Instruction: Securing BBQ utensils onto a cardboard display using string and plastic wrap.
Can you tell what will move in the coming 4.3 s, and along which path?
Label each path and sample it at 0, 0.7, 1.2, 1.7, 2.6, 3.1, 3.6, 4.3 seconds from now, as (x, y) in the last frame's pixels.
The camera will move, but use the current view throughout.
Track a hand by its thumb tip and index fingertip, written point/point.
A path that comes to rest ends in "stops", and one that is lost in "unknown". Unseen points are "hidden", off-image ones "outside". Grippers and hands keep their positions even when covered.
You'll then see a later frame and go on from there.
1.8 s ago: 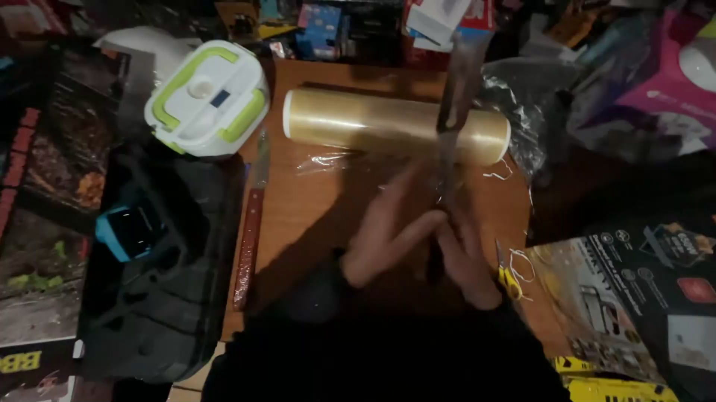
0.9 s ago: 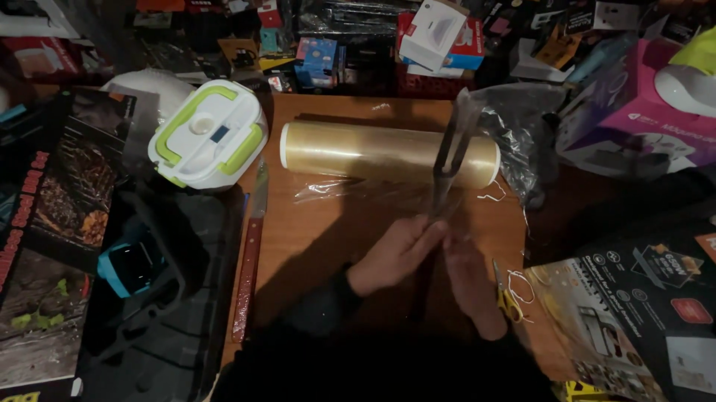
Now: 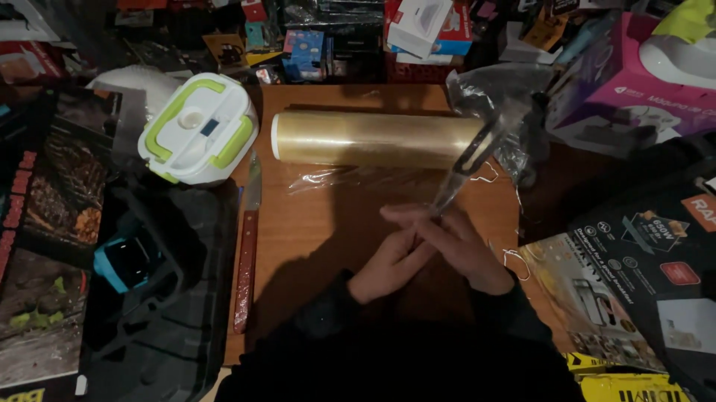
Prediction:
BBQ fork with wooden handle: (436, 208) (439, 218) (436, 216) (443, 226) (426, 225) (420, 226) (427, 191) (455, 140)
left hand: (435, 246)/(443, 237) (428, 239)/(434, 251) (427, 233)/(440, 239) (429, 244)/(442, 262) (417, 247)/(421, 260) (416, 242)/(421, 253) (420, 185)/(438, 210) (433, 204)/(438, 210)
right hand: (421, 219)/(397, 214) (447, 189)/(411, 206) (445, 225)/(408, 228) (465, 192)/(446, 218) (469, 147)/(443, 166) (504, 112)/(471, 67) (440, 132)/(414, 151) (469, 89)/(446, 101)

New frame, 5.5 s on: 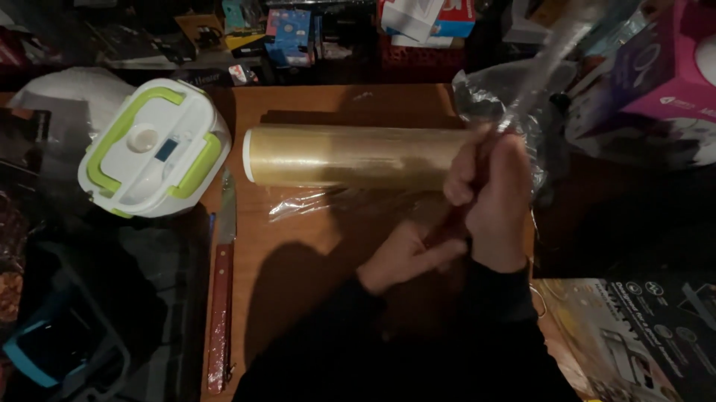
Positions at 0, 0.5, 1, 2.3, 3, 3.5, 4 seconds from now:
BBQ fork with wooden handle: (500, 128) (466, 146) (547, 137) (429, 270) (368, 263) (288, 274) (228, 291)
left hand: (453, 243)/(451, 241) (420, 217)/(438, 228) (438, 247)/(437, 267) (367, 315)/(371, 338) (349, 332)/(347, 323) (290, 334)/(268, 315) (242, 347)/(210, 324)
right hand: (514, 137)/(478, 137) (455, 160)/(436, 180) (576, 137)/(527, 166) (584, 175)/(518, 168) (364, 296)/(360, 278) (349, 319)/(344, 291) (367, 314)/(365, 292)

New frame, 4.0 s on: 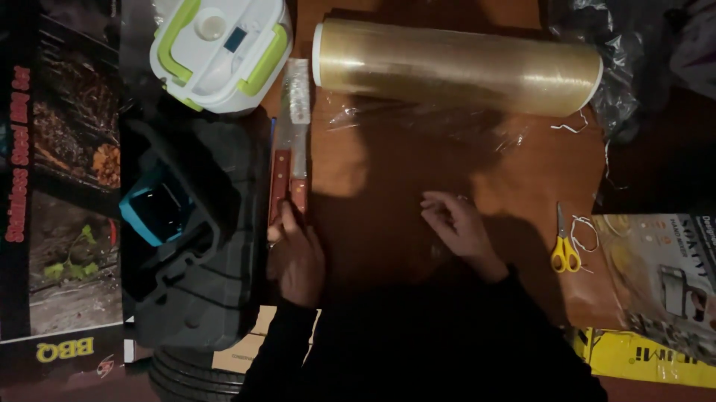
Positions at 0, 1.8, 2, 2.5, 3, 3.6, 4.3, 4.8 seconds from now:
printed BBQ cardboard display: (63, 190) hidden (170, 159) (488, 211) (470, 205) stops
roll of plastic wrap: (456, 67) (456, 67) (456, 67) (456, 67) (456, 67) (453, 56) outside outside
left hand: (310, 228)/(284, 202) (128, 335)/(102, 319) (259, 277)/(244, 261) (420, 193)/(422, 178) (419, 187)/(410, 161) (412, 78)/(411, 13) (460, 29)/outside outside
right hand: (427, 214)/(426, 193) (424, 208)/(423, 186) (439, 205)/(438, 179) (557, 212)/(592, 194) (533, 198)/(568, 174) (574, 69)/(584, 65) outside outside

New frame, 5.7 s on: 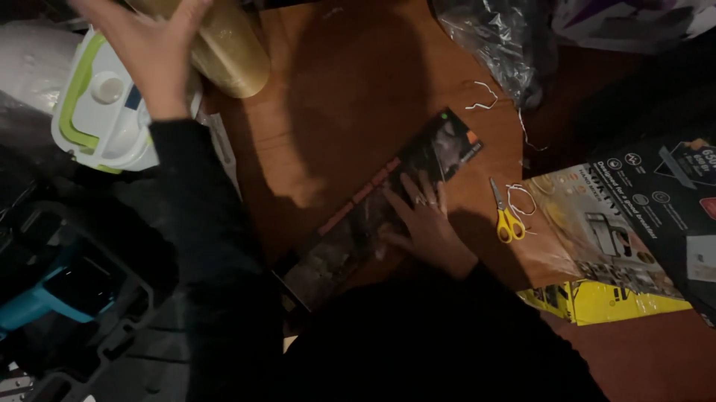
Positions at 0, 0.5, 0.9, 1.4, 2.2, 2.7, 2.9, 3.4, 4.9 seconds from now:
printed BBQ cardboard display: (378, 212) (377, 165) (378, 157) (378, 142) (397, 152) (398, 152) (397, 153) (397, 155) (369, 147)
roll of plastic wrap: (218, 39) (239, 90) stops
left hand: (199, 21)/outside (369, 207)/(353, 167) (376, 228)/(352, 177) (397, 204)/(362, 165) (386, 204)/(381, 165) (391, 217)/(384, 163) (391, 218)/(381, 162) (361, 194)/(360, 172) (350, 188)/(343, 140)
right hand: (383, 232)/(388, 187) (391, 198)/(395, 165) (390, 223)/(393, 201) (428, 202)/(436, 183) (424, 226)/(425, 192) (424, 231)/(424, 191) (423, 221)/(424, 190) (439, 206)/(422, 188) (428, 199)/(437, 155)

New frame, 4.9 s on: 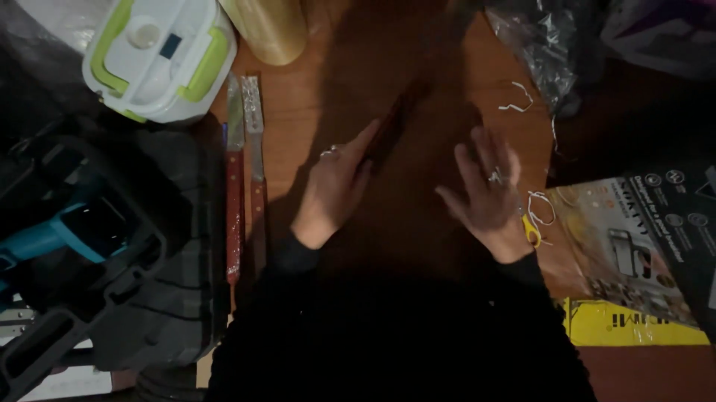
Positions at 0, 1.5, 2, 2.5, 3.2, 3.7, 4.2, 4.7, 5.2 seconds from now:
BBQ fork with wooden handle: (257, 176) (257, 176) (257, 176) (257, 181) (273, 177) (387, 133) (389, 117) (391, 108) (400, 110)
printed BBQ cardboard display: (392, 128) (427, 141) stops
left hand: (367, 167)/(367, 116) (414, 177)/(407, 137) (415, 180)/(407, 143) (274, 203)/(270, 210) (285, 198)/(263, 192) (394, 147)/(380, 134) (400, 128)/(383, 115) (404, 127)/(386, 101) (408, 131)/(394, 103)
right hand: (442, 191)/(459, 146) (433, 175)/(458, 145) (430, 184)/(439, 153) (426, 194)/(437, 157) (440, 204)/(449, 176) (443, 207)/(446, 175) (440, 202)/(447, 173) stops

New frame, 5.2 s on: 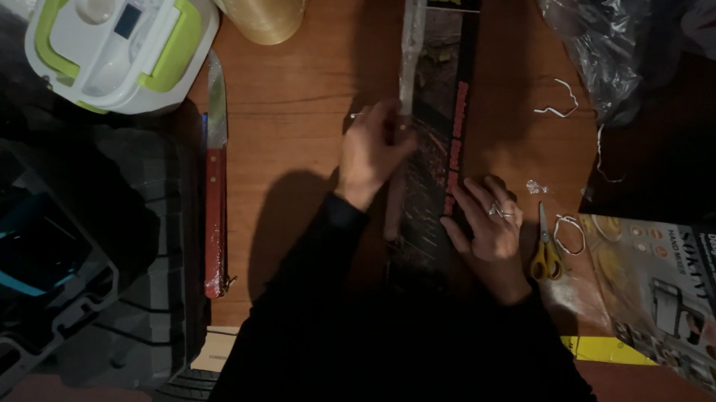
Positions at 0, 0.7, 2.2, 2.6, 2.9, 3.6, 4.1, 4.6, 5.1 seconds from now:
short white string tie: (558, 102) (558, 102) (441, 12) (444, 12) (448, 10) (443, 22) (443, 22) (439, 23) (430, 21)
left hand: (413, 136)/(398, 100) (422, 127)/(404, 101) (394, 49)/(391, 30) (399, 47)/(394, 25) (402, 47)/(392, 20) (409, 52)/(389, 16) (416, 60)/(399, 32) (415, 56)/(402, 28) (417, 52)/(406, 27)
right hand: (444, 217)/(457, 188) (443, 219)/(455, 189) (442, 25)/(443, 28) (457, 18)/(455, 17) (456, 18)/(453, 18) (454, 19)/(450, 22) (455, 18)/(451, 23) (446, 19)/(449, 17) (429, 20)/(430, 22)

